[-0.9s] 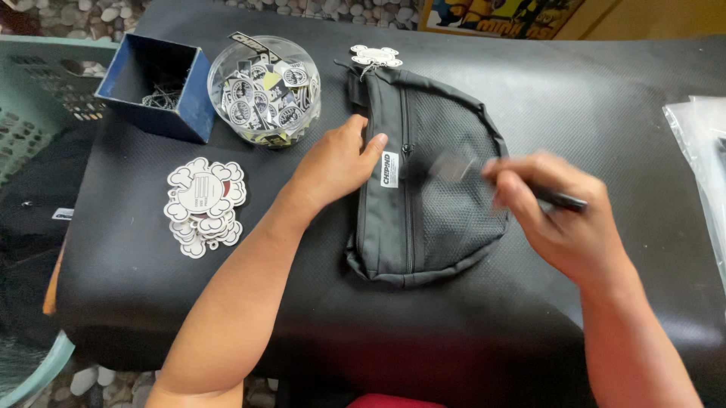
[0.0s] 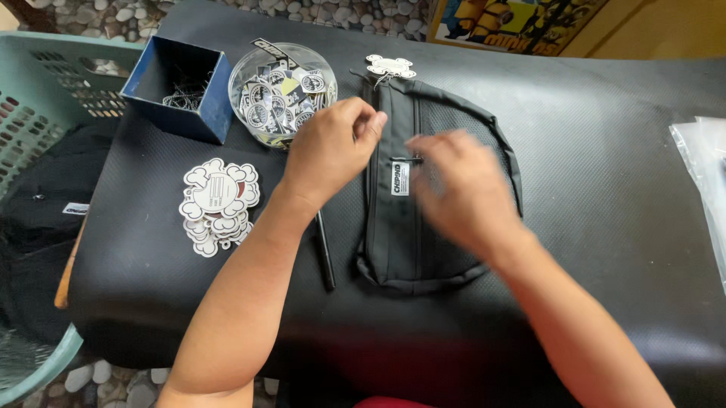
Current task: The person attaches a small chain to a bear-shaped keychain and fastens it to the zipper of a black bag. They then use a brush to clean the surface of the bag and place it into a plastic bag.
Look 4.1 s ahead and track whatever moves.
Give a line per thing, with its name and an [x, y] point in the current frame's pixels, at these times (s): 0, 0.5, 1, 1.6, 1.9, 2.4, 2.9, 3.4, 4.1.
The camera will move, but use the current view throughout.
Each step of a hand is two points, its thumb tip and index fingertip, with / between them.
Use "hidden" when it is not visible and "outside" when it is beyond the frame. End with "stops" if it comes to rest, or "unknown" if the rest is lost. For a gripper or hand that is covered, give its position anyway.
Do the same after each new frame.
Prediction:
black zippered bag: [440, 187] [433, 191] [438, 195] [453, 196] [452, 198] [468, 226] [476, 222] [482, 263] [458, 257]
bear-shaped keychain tag: [390, 67] [390, 67] [401, 54] [409, 131] [410, 131] [434, 154] [441, 159] [445, 187] [424, 183]
left hand: [381, 119]/[371, 125] [391, 161]/[386, 140] [399, 168]/[399, 147] [376, 140]/[380, 125] [395, 136]/[383, 115] [413, 144]/[413, 138] [417, 141]/[409, 152] [442, 171]/[416, 153] [416, 170]/[403, 157]
right hand: [413, 171]/[408, 142] [427, 64]/[439, 65] [418, 68]/[420, 49] [485, 125]/[477, 111] [496, 133]/[510, 122] [511, 151]/[501, 135] [542, 144]/[525, 132] [530, 181]/[518, 160] outside

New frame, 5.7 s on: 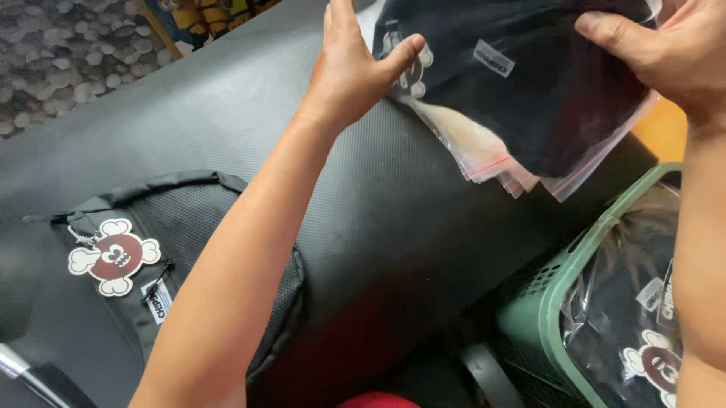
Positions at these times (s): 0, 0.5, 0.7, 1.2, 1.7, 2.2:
black bag in clear plastic packaging: [516, 74] [539, 101] [587, 117] [671, 258] [674, 341] [661, 330]
left hand: [419, 40]/outside [423, 76]/[418, 70] [439, 92]/[431, 90] [572, 274]/[557, 268] [650, 385]/[617, 389] [608, 396]/[597, 377]
right hand: [585, 16]/[632, 30] [623, 57]/[629, 13] unknown

